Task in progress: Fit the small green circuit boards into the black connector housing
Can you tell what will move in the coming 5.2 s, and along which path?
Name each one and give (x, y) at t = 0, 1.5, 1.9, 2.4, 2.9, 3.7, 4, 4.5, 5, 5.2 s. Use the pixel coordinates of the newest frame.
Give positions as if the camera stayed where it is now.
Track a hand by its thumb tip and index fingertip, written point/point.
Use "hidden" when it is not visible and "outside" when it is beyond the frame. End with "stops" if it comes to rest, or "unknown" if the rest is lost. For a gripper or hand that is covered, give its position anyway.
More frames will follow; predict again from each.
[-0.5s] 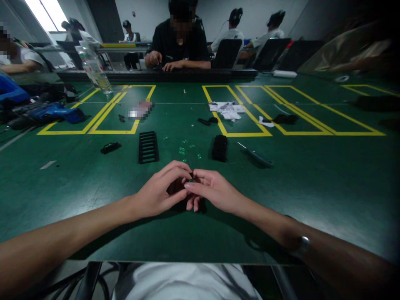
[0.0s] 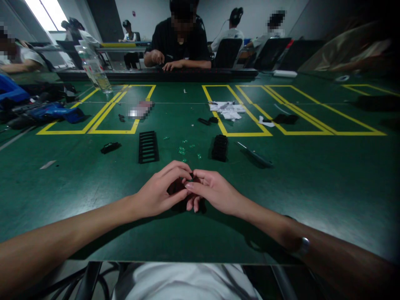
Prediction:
black connector housing with green circuit board: (190, 180) (185, 190) stops
left hand: (188, 192)/(192, 182) (197, 212)/(203, 179) (198, 211)/(200, 191) (198, 210)/(201, 191) (197, 209)/(201, 189) (197, 210)/(201, 190) (197, 209)/(200, 190) (191, 203)/(202, 172) stops
right hand: (184, 185)/(185, 186) (182, 198)/(179, 196) (182, 199)/(180, 199) (182, 198)/(180, 199) (182, 199)/(180, 200) (182, 199)/(182, 201) (182, 198)/(181, 199) (182, 197)/(188, 199) (183, 200)/(186, 199) (184, 201)/(187, 198)

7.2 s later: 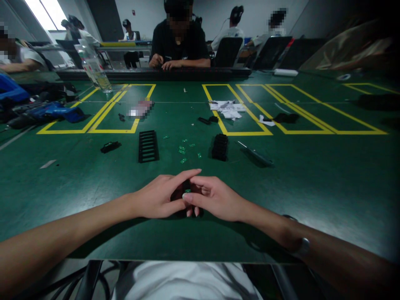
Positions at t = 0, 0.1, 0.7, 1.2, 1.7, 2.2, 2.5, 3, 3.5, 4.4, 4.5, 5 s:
black connector housing with green circuit board: (187, 187) (186, 187) (186, 189) (185, 189) (186, 190) (186, 189) (186, 184) (185, 149) (188, 145) stops
left hand: (189, 203)/(201, 172) (190, 203)/(201, 172) (196, 208)/(201, 172) (196, 207)/(203, 171) (192, 203)/(205, 171) (192, 200)/(206, 171) (192, 197)/(201, 167) (201, 164)/(199, 143) (202, 154)/(200, 137) (201, 153)/(198, 147) (201, 153)/(199, 146) (198, 152)/(200, 139)
right hand: (182, 198)/(185, 200) (182, 197)/(186, 200) (182, 198)/(182, 198) (182, 197)/(182, 197) (181, 199)/(181, 199) (180, 199)/(182, 199) (181, 193)/(179, 193) (180, 155)/(180, 156) (183, 149)/(184, 151) (182, 150)/(177, 144) (182, 150)/(177, 144) (182, 150)/(182, 152)

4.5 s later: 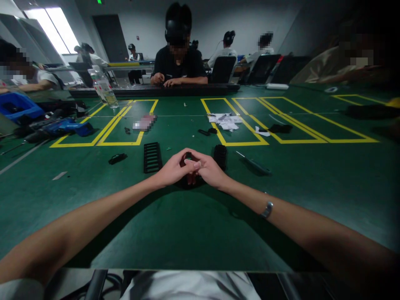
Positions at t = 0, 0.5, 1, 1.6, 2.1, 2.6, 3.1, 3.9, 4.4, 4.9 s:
left hand: (202, 165)/(200, 159) (200, 164)/(201, 152) stops
right hand: (186, 163)/(181, 158) (186, 163)/(185, 164) stops

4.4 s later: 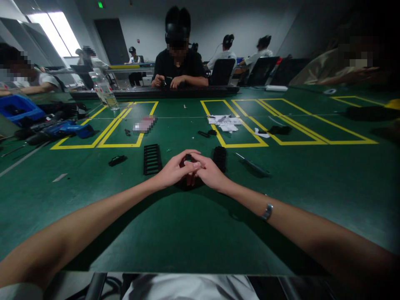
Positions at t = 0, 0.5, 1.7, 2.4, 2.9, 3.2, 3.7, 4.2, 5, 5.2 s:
left hand: (200, 166)/(201, 154) (200, 165)/(201, 155) (200, 165)/(202, 154) (199, 166)/(202, 153) (200, 166)/(203, 154) (200, 165)/(202, 154) (203, 175)/(199, 145) (195, 172)/(205, 155) stops

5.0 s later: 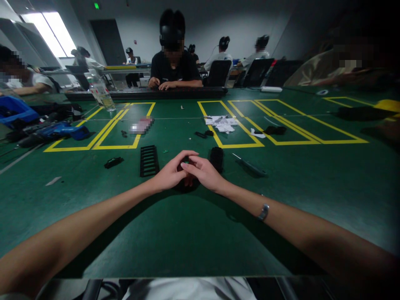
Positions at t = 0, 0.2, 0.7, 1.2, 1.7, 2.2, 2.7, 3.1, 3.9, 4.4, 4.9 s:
left hand: (189, 173)/(199, 156) (189, 173)/(198, 155) (190, 173)/(198, 155) (190, 173)/(198, 155) (193, 173)/(199, 156) (194, 172)/(199, 154) (188, 159)/(197, 152) (187, 160)/(197, 152) stops
right hand: (182, 165)/(184, 169) (182, 165)/(184, 169) (181, 165)/(184, 169) (181, 165)/(184, 169) (185, 161)/(184, 169) stops

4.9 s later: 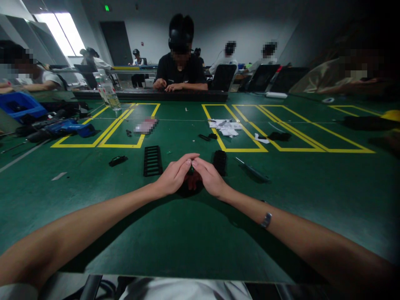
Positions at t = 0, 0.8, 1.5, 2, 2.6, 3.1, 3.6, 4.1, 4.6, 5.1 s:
left hand: (191, 162)/(199, 156) (191, 163)/(199, 156) (190, 161)/(199, 156) (191, 160)/(199, 156) (190, 160)/(199, 157) (190, 160)/(199, 157) (191, 160)/(199, 157) (190, 159)/(199, 158) (200, 173)/(201, 157) (203, 177)/(202, 163)
right hand: (192, 161)/(190, 170) (191, 163)/(190, 170) (191, 163)/(190, 172) (191, 163)/(190, 171) (189, 168)/(191, 172) (188, 170)/(185, 167) stops

